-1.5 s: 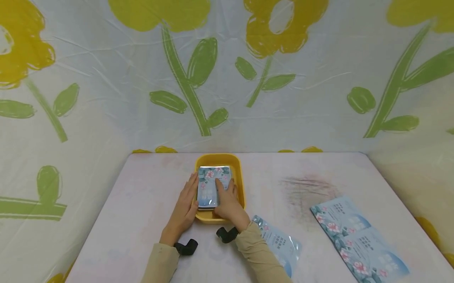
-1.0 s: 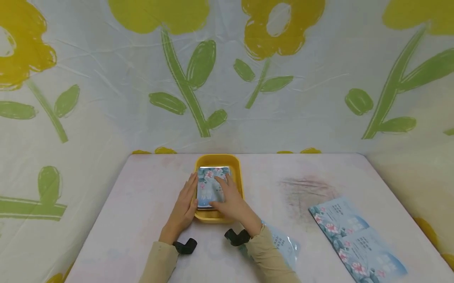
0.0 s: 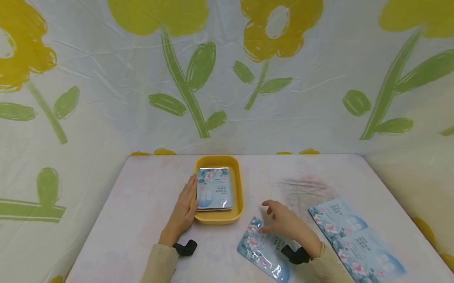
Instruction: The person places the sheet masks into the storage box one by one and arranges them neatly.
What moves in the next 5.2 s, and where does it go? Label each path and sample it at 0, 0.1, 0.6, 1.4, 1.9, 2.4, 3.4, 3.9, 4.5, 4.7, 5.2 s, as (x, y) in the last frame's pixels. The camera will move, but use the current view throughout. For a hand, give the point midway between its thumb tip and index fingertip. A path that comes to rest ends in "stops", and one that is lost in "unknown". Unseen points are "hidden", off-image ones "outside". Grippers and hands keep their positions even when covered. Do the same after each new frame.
blue floral sheet mask packet: (267, 250) (267, 250) (268, 250) (268, 247) (267, 226) (263, 206) (266, 190) (265, 184) (255, 176) (246, 176) (229, 180)
right hand: (268, 219) (269, 227) (270, 237) (274, 236) (275, 215) (277, 198) (286, 185) (287, 181) (277, 175) (269, 176) (250, 177)

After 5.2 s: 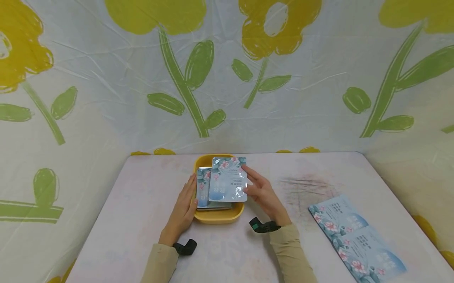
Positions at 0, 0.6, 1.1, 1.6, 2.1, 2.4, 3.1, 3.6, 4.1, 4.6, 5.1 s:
blue floral sheet mask packet: (228, 179) (216, 189) stops
right hand: (250, 177) (237, 183) (234, 186) (235, 184) (232, 185) (232, 187) (233, 185) (247, 178) (292, 173) (341, 188) (361, 213)

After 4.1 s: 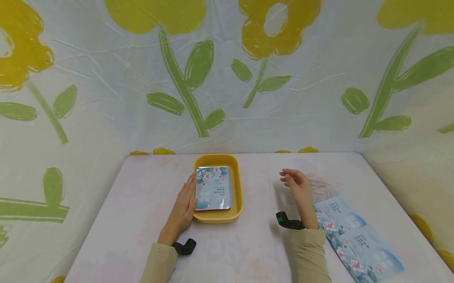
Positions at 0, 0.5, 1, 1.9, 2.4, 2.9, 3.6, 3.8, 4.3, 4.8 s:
blue floral sheet mask packet: (367, 252) (367, 252) (367, 252) (376, 258) (367, 238) (331, 211) (324, 206) (324, 207) (322, 209) (319, 211)
blue floral sheet mask packet: (336, 216) (336, 216) (336, 217) (322, 219) (305, 214) (281, 208) (277, 209) stops
right hand: (291, 172) (340, 188) (359, 212) (342, 207) (320, 199) (289, 191) (322, 195) (322, 197) (326, 196) (337, 197)

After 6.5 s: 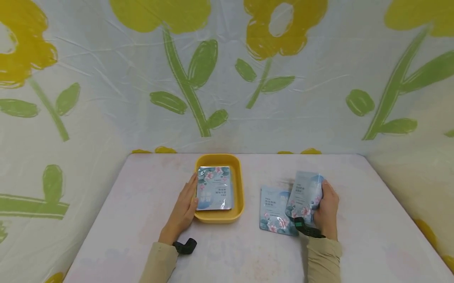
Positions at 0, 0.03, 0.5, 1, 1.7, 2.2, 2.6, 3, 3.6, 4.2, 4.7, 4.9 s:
blue floral sheet mask packet: (305, 197) (302, 196) (278, 187) (253, 180) (213, 185) stops
right hand: (328, 179) (326, 179) (305, 171) (274, 163) (234, 168) (236, 165) (240, 158) (264, 150) (301, 175) (292, 198) (289, 200) (287, 200)

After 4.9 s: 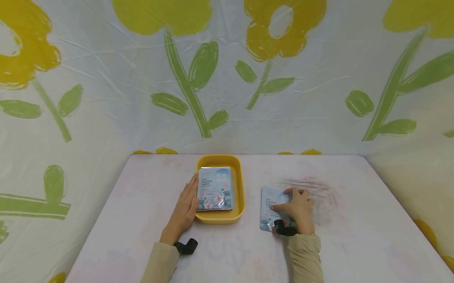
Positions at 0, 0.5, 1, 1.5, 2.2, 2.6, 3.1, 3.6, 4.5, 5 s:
blue floral sheet mask packet: (279, 211) (276, 212) (273, 221) (269, 225) (267, 223) (269, 212) (271, 203) (269, 202) (267, 187) (237, 184)
right hand: (287, 201) (288, 201) (288, 206) (285, 210) (285, 210) (289, 198) (291, 195) (288, 190) (283, 173) (249, 167)

